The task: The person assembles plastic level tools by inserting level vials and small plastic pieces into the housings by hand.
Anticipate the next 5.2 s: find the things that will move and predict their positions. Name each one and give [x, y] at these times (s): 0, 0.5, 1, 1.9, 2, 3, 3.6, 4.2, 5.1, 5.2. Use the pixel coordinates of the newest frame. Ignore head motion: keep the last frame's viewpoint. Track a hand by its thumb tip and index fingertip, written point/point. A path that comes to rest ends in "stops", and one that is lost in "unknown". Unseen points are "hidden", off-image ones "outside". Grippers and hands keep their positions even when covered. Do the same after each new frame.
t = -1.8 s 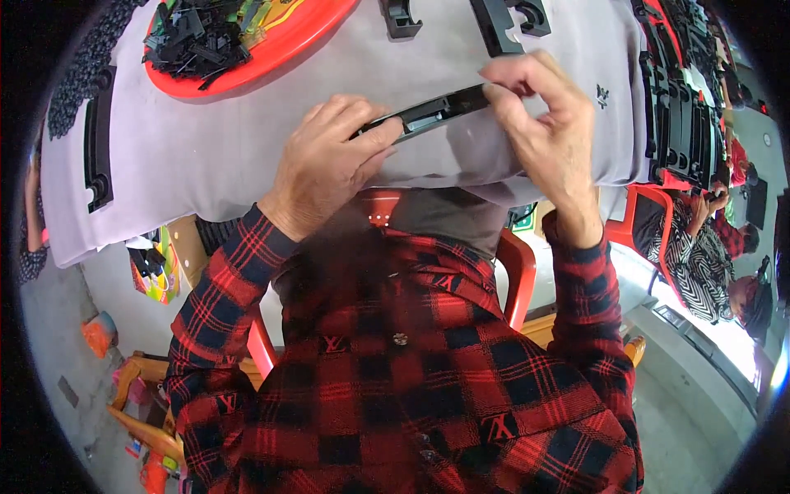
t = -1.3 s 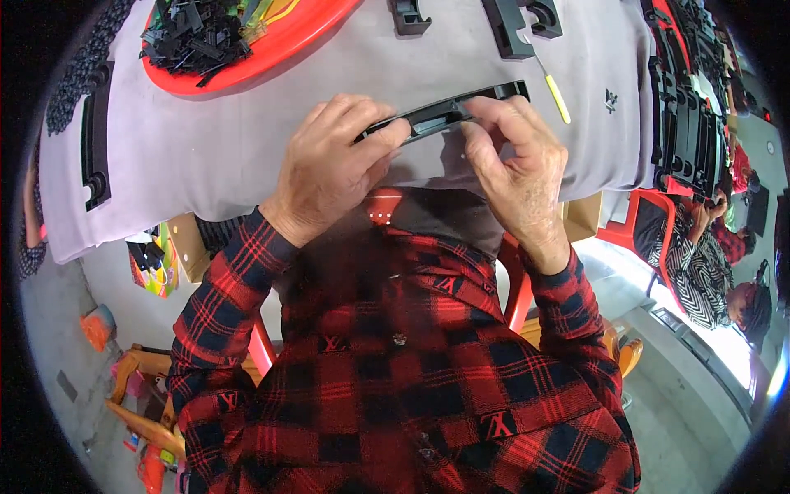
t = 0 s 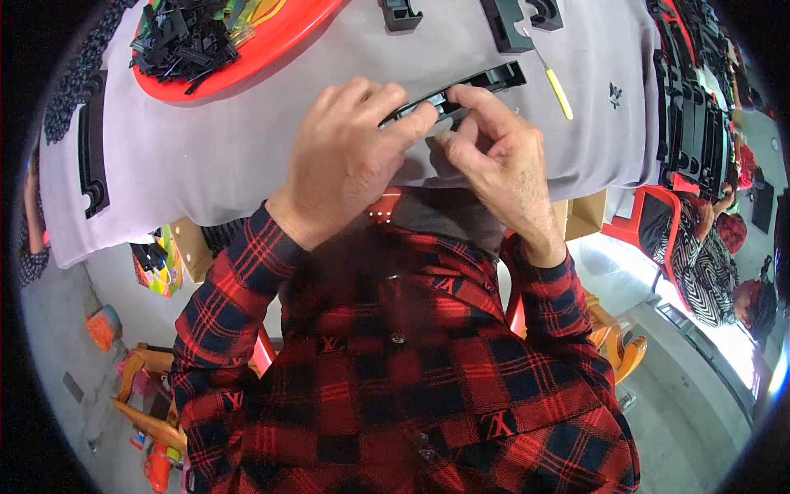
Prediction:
right hand: [445, 136]/[449, 103] [458, 125]/[465, 96] [451, 95]/[447, 80] [445, 94]/[444, 91] [447, 90]/[444, 84] stops

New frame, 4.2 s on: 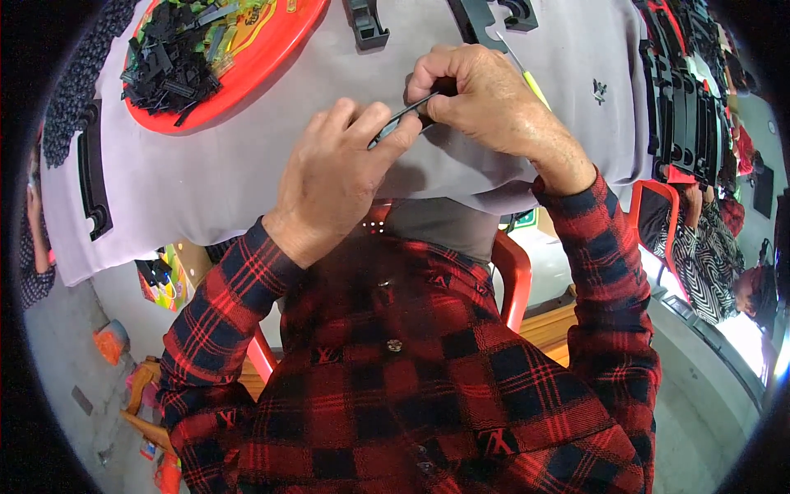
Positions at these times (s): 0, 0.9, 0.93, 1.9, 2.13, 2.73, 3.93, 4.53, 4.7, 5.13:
black plastic level housing: [411, 117] [410, 119] [411, 119] [408, 116] [408, 112] [394, 122] [382, 131] [380, 138] [380, 138] [379, 132]
left hand: [379, 157]/[414, 120] [377, 166]/[409, 128] [375, 165]/[408, 127] [371, 157]/[406, 125] [374, 150]/[405, 121] [367, 161]/[384, 138] [374, 154]/[376, 137] [366, 167]/[373, 147] [365, 169]/[372, 148] [368, 157]/[372, 140]
right hand: [428, 102]/[421, 93] [428, 105]/[418, 98] [427, 106]/[418, 98] [422, 104]/[417, 94] [418, 99]/[415, 93] [415, 103]/[419, 99] [395, 110]/[399, 96] [383, 124]/[392, 116] [384, 124]/[396, 118] [389, 118]/[389, 108]

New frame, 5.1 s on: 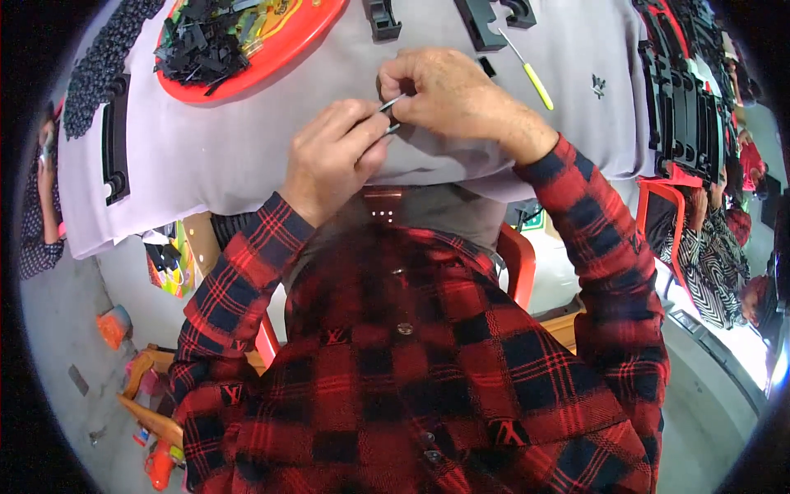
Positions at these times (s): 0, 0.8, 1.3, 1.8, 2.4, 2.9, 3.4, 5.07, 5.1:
black plastic level housing: [390, 116] [397, 113] [397, 114] [392, 110] [386, 120] [392, 114] [255, 193] [123, 135] [123, 135]
black plastic level housing: [380, 12] [380, 12] [380, 12] [380, 12] [380, 12] [380, 12] [380, 12] outside outside
left hand: [379, 139]/[383, 121] [374, 141]/[373, 127] [376, 142]/[374, 126] [377, 143]/[369, 133] [384, 152]/[378, 134] [388, 147]/[379, 138] [263, 217]/[247, 221] [263, 151]/[258, 144] [268, 152]/[264, 145]
right hand: [400, 104]/[400, 96] [432, 127]/[430, 104] [424, 126]/[423, 103] [415, 121]/[439, 86] [398, 110]/[404, 88] [405, 108]/[400, 83] [456, 81]/[455, 68] [401, 30]/[433, 14] [415, 33]/[443, 20]

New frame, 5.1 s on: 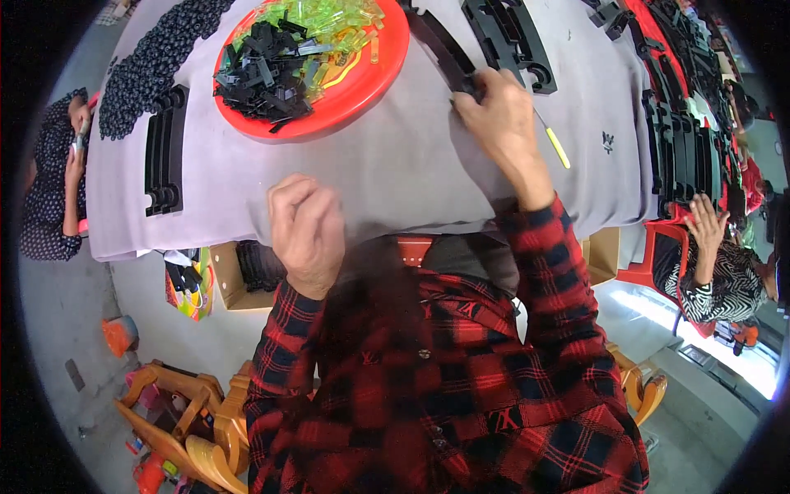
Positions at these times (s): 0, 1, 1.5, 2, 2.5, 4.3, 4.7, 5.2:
black plastic level housing: [446, 52] [451, 186] [429, 175] [423, 174] [424, 184] [435, 184] [436, 182] [441, 178]
left hand: [327, 192]/[327, 186] [461, 222]/[428, 178] [419, 193]/[432, 154] [421, 190]/[440, 158] [427, 182]/[446, 164] [418, 192]/[442, 147] [427, 192]/[442, 149] [423, 199]/[449, 182]
right hand: [457, 95]/[480, 84] [473, 254]/[483, 232] [461, 215]/[461, 201] [375, 56]/[382, 53] [363, 40]/[366, 37] [457, 178]/[465, 175] [456, 194]/[465, 169] [443, 215]/[457, 166]

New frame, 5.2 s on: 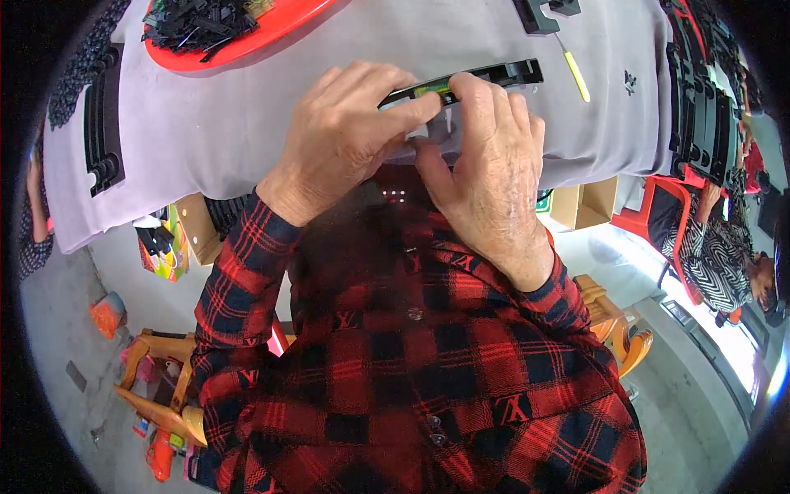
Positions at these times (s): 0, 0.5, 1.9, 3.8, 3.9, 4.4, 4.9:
left hand: [402, 125]/[438, 104] [405, 122]/[422, 97] [397, 123]/[395, 111] [395, 124]/[383, 115] [394, 123]/[381, 113] [382, 123]/[371, 112] [391, 122]/[384, 111]
right hand: [428, 145]/[448, 83] [444, 127]/[458, 77] [485, 116]/[483, 92] [412, 124]/[404, 100] [409, 122]/[403, 101] [395, 129]/[398, 107] [415, 131]/[415, 110]

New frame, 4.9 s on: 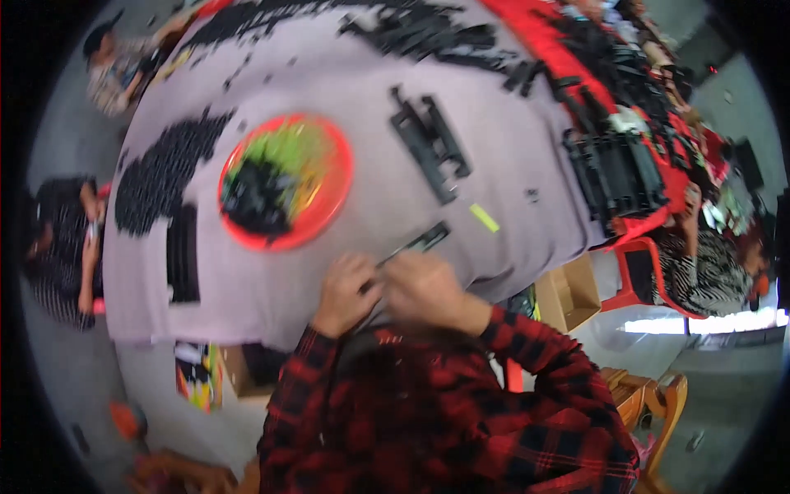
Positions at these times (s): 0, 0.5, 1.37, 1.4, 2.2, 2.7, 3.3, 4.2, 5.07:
small flat black plastic strip: hidden hidden [304, 168] [305, 171] [403, 266] [404, 265] [409, 265] stops
left hand: [378, 285]/[373, 279] [393, 289]/[384, 279] [393, 286]/[387, 278] [392, 287]/[386, 279] [385, 287]/[379, 268] [383, 287]/[375, 266] [386, 288]/[376, 267] [382, 291]/[395, 274] [384, 291]/[399, 272]
right hand: [393, 289]/[390, 275] [374, 208]/[370, 205] [313, 173]/[316, 168] [316, 176]/[318, 171] [416, 259]/[416, 259] [418, 258]/[421, 255] [421, 254]/[427, 255] [419, 258]/[425, 255] [420, 261]/[428, 249]

